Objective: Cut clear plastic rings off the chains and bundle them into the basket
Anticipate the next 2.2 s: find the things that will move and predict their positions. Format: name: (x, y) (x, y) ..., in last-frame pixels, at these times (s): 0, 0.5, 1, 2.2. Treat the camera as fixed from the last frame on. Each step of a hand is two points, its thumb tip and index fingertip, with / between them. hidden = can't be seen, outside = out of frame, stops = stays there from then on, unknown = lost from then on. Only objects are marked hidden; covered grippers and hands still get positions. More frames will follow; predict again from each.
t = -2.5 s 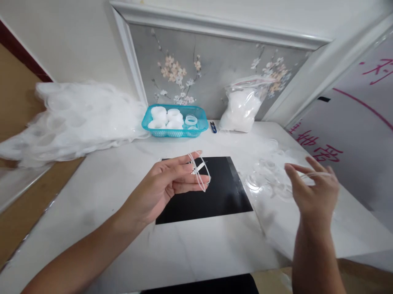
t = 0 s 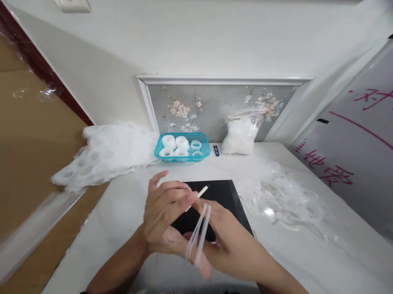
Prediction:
bundle of clear plastic rings: (199, 234) (214, 253) (219, 217) (191, 154)
right hand: (190, 250)/(174, 212) (225, 282)/(197, 209) (204, 212)/(193, 188) (189, 152)/(192, 154)

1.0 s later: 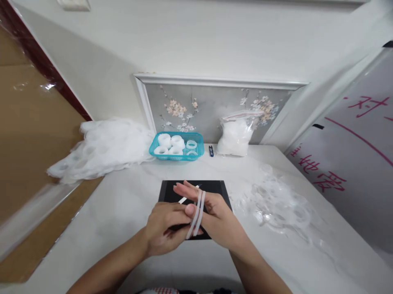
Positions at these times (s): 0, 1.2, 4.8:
bundle of clear plastic rings: (197, 214) (185, 153) hidden
white craft knife: (186, 197) (186, 197) (168, 197)
left hand: (193, 222)/(192, 217) (153, 210)/(159, 201) (123, 164)/(116, 164)
right hand: (181, 209)/(176, 185) (183, 151)/(186, 153) (168, 194)/(170, 194)

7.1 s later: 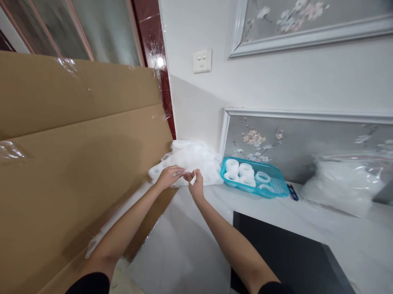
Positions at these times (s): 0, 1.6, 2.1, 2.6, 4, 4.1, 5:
white craft knife: (193, 179) hidden outside outside (324, 229) (316, 227) (340, 241)
sheet of linked clear plastic rings: hidden hidden (308, 275) (307, 253) (272, 240) (270, 238) (272, 216)

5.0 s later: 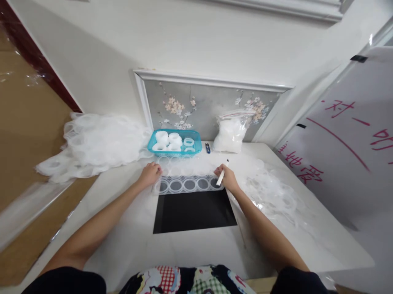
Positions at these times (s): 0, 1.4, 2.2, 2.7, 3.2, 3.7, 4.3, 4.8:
white craft knife: (221, 176) (222, 163) (189, 193) (188, 199) (193, 211) (187, 184) (186, 185) (180, 210)
sheet of linked clear plastic rings: (187, 176) (194, 187) (193, 191) (194, 193) (194, 191) stops
left hand: (161, 170)/(162, 172) (167, 157)/(165, 157) (172, 239)/(172, 224) (175, 243)/(173, 227) (176, 250)/(173, 226) (177, 219)/(172, 201) (176, 219)/(172, 203) (178, 225)/(173, 202)
right hand: (215, 171)/(221, 173) (219, 157)/(225, 160) (173, 205)/(177, 211) (172, 210)/(173, 214) (181, 197)/(178, 200) (172, 191)/(175, 196) (172, 193)/(172, 194) (173, 199)/(169, 201)

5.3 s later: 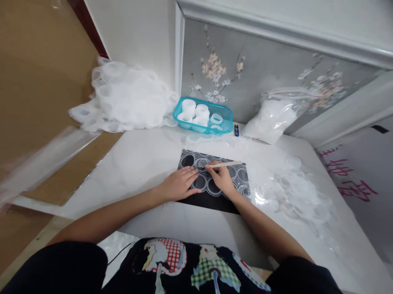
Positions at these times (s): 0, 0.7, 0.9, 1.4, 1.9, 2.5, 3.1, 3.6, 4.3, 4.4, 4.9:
white craft knife: (223, 164) (207, 183) (244, 157) (235, 168) (248, 162) (251, 174) (270, 178) (255, 187) (277, 203) (275, 204) (269, 206)
left hand: (201, 192)/(199, 175) (202, 197)/(201, 176) (205, 197)/(202, 176) (214, 194)/(213, 178) (213, 199)/(211, 177) (228, 195)/(225, 181) (237, 191)/(231, 181) (239, 200)/(238, 182) (240, 217)/(242, 200) (240, 217)/(242, 200) (239, 221)/(242, 202)
right hand: (207, 166)/(206, 171) (207, 168)/(201, 168) (232, 150)/(227, 149) (219, 167)/(215, 170) (237, 158)/(233, 157) (233, 171)/(229, 174) (255, 169)/(249, 170) (244, 178)/(239, 176) (253, 194)/(246, 191) (253, 194)/(246, 190) (249, 198)/(243, 195)

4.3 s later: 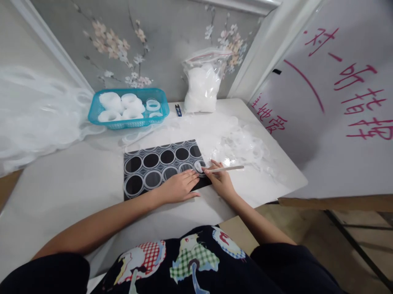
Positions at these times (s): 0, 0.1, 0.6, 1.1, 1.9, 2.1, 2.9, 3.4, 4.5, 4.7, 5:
white craft knife: (225, 169) (224, 170) (220, 174) (217, 170) (201, 187) (216, 151) (208, 182) (244, 148) (172, 170) (171, 172) (172, 175)
sheet of linked clear plastic rings: (163, 158) (163, 158) (163, 158) (163, 159) (165, 160) (180, 134) (173, 141) (164, 160) stops
left hand: (201, 197)/(200, 180) (201, 197)/(201, 180) (202, 201)/(201, 181) (197, 213)/(195, 186) (192, 219)/(188, 186) (192, 214)/(188, 188) (165, 153)/(168, 152) (135, 195)/(139, 195) (145, 210)/(156, 203) stops
right hand: (205, 171)/(201, 170) (205, 171)/(201, 170) (204, 176)/(200, 175) (203, 164)/(199, 165) (193, 171)/(191, 172) (201, 148)/(199, 149) (193, 181)/(189, 182) (224, 149)/(224, 151) (154, 186)/(154, 187) stops

